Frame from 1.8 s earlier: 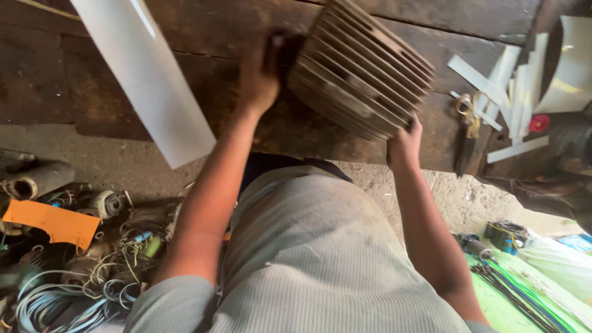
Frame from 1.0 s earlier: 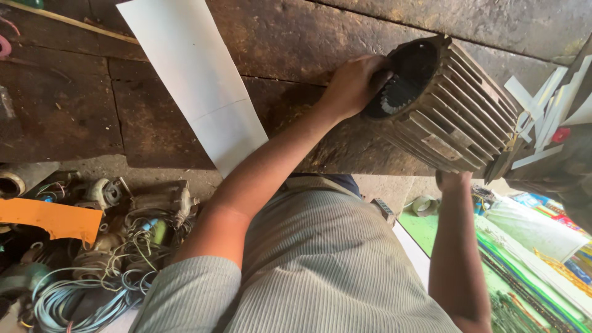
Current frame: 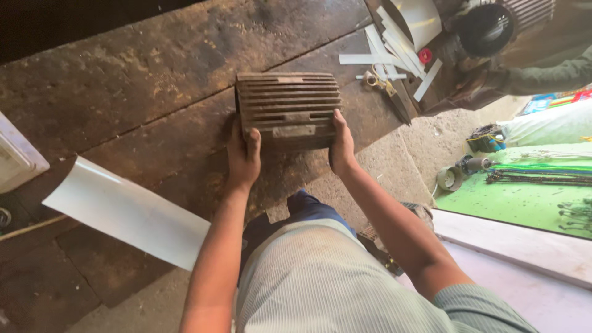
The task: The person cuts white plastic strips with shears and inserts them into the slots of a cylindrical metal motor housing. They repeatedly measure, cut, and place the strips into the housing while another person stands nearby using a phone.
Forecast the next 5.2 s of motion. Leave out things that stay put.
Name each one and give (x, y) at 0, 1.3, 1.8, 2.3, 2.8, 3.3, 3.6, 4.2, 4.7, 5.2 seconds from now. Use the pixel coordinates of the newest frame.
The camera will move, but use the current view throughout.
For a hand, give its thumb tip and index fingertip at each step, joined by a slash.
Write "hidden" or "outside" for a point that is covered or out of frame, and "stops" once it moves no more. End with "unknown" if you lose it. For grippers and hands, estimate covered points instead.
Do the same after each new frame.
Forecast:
finned cylindrical metal motor housing: (288, 111) (270, 112) (260, 113) stops
white plastic strip: (366, 59) (361, 44) (396, 135) (408, 135) (404, 151) (397, 153) (377, 147) (377, 157) (383, 152) (383, 151)
left hand: (254, 126)/(248, 109) (285, 85)/(268, 66) (400, 139)/(400, 129) (405, 136)/(409, 127) (416, 128)/(411, 124) (405, 135)/(398, 131) (379, 153)/(370, 137) (380, 153)/(377, 144) (386, 143)/(388, 138) (394, 129)/(389, 126)
right hand: (340, 112)/(326, 105) (387, 46)/(389, 38) (403, 130)/(405, 126) (419, 139)/(422, 131) (411, 128)/(412, 123) (403, 136)/(408, 130) (388, 147)/(390, 133) (390, 155)/(390, 145) (389, 144)/(396, 141) (392, 135)/(393, 129)

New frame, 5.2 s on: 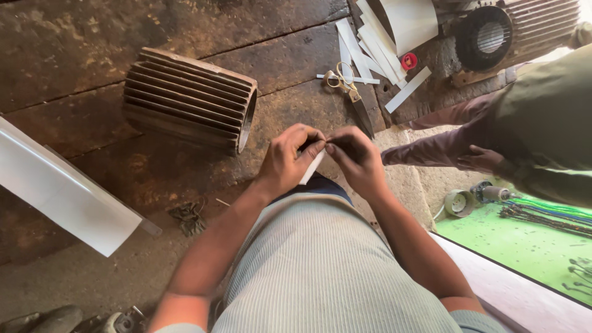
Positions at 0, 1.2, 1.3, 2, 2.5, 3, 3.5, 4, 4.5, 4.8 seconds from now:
large brass-handled shears: (353, 94) (353, 115) (349, 120) (366, 114) (369, 120) (348, 120) (346, 112) (341, 99) (354, 105) (354, 105)
white plastic strip: (313, 166) (297, 103) (297, 104) (345, 130) (336, 120) (298, 98) (298, 98) (327, 103) (266, 149) (235, 138)
left hand: (323, 144)/(321, 139) (324, 126)/(328, 111) (325, 126)/(327, 117) (349, 167)/(346, 164) (343, 91)/(342, 91) (328, 129)/(329, 112) (327, 122)/(327, 117) (316, 107)/(319, 97) (254, 158)/(246, 151) (242, 177)/(232, 173)
right hand: (329, 150)/(331, 143) (341, 114)/(339, 106) (345, 114)/(340, 104) (347, 105)/(347, 105) (353, 107)/(355, 104) (343, 114)/(343, 106) (343, 104)/(341, 92) (333, 112)/(344, 91) (266, 155)/(262, 140) (238, 137)/(238, 133)

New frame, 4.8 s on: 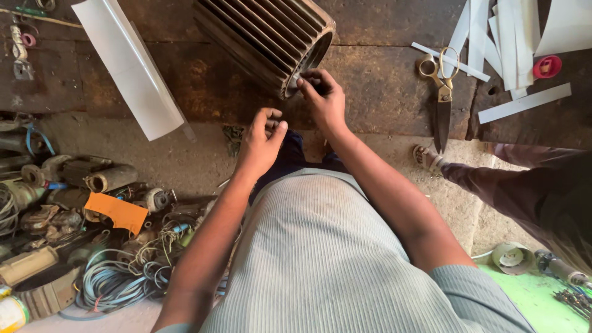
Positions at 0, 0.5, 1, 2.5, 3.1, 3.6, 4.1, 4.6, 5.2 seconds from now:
finned cylindrical metal motor housing: (265, 39) (265, 39) (265, 39) (265, 39) (265, 39) (265, 39) (265, 39) (265, 33) (295, 33)
white plastic strip: (298, 80) (304, 77) (305, 90) (312, 70) (314, 74) (317, 78) (320, 76) hidden hidden
left hand: (285, 123)/(278, 115) (285, 121)/(278, 113) (233, 72)/(219, 66) (281, 119)/(284, 122) (284, 120)/(285, 122) (266, 107)/(266, 109) (233, 70)/(232, 71) (219, 32)/(189, 17) (241, 79)/(247, 75)
right hand: (300, 81)/(303, 77) (300, 73)/(302, 75) (298, 90)/(302, 82) (313, 75)/(319, 59) (308, 68)/(317, 60) (314, 83)/(318, 75) (321, 84)/(324, 76) (308, 76)/(311, 65) outside

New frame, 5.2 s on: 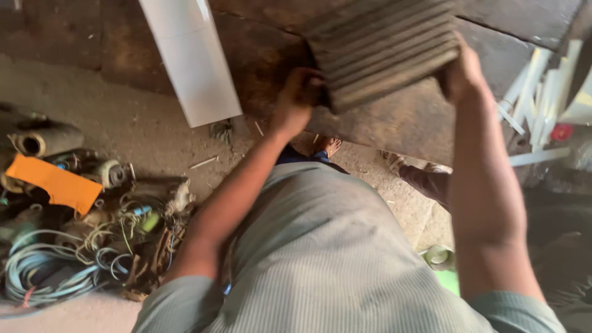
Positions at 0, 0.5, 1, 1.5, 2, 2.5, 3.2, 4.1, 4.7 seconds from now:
finned cylindrical metal motor housing: (381, 51) (407, 55) (402, 56) (401, 56) (398, 60) (392, 58) (376, 51) (372, 35) (376, 28)
white plastic strip: (530, 97) (530, 97) (530, 97) (530, 97) (530, 97) (530, 97) (530, 97) (530, 97) (520, 86)
left hand: (313, 82)/(314, 77) (331, 84)/(334, 82) (334, 77)/(330, 82) (334, 97)/(339, 84) (338, 104)/(339, 85) (335, 102)/(337, 83) (350, 3)/(342, 11) outside (419, 116)/(425, 103)
right hand: (455, 31)/(429, 30) (463, 42)/(453, 40) (452, 47)/(448, 48) (452, 47)/(446, 47) (447, 47)/(442, 48) (447, 40)/(434, 43) (422, 98)/(420, 85) (509, 142)/(488, 143) (502, 111)/(519, 114)

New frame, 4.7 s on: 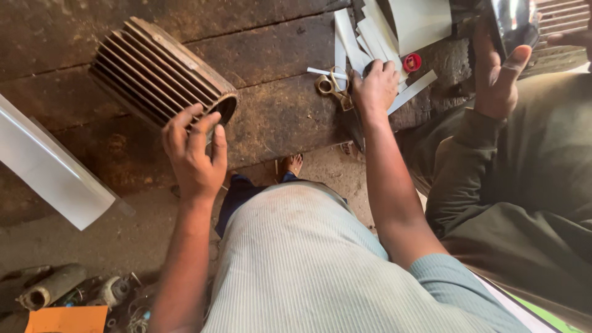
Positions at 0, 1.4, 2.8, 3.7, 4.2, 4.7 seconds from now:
large brass-handled shears: (345, 102) (338, 86) (305, 120) (312, 117) (313, 110) (310, 111)
white plastic strip: (352, 44) (227, 112) (264, 20) (274, 15) (288, 21) (281, 19)
left hand: (220, 127)/(215, 116) (246, 128)/(249, 116) (275, 61)/(244, 12) (286, 52)/outside (294, 71)/(267, 18) (264, 21)/(264, 18)
right hand: (355, 71)/(372, 65) (333, 98)/(343, 82) (301, 175)/(294, 157) (295, 160)/(303, 156) (300, 156)/(304, 153) (295, 153)/(305, 154)

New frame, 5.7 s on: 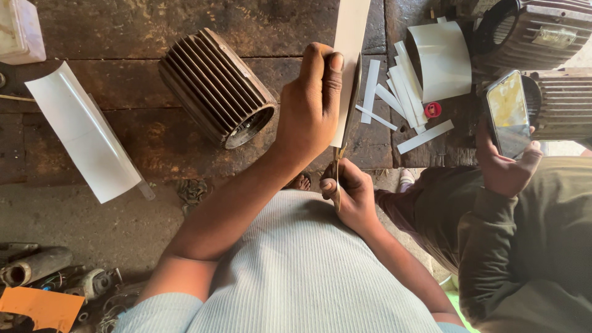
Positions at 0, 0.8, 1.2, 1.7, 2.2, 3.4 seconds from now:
large brass-handled shears: (340, 148) (348, 144) (353, 140) (345, 145) (349, 144) (355, 143)
white plastic strip: (348, 67) (352, 89) (353, 96) (339, 107) (345, 121) (349, 132)
left hand: (336, 62)/(332, 67) (342, 82)/(338, 88) (343, 92)/(341, 95) (346, 50)/(338, 57) (349, 72)/(343, 75) (355, 87)/(350, 88)
right hand: (322, 181)/(327, 184) (332, 177)/(327, 170) (335, 174)/(327, 158) (326, 182)/(325, 175) (327, 182)/(325, 169) (333, 179)/(331, 171)

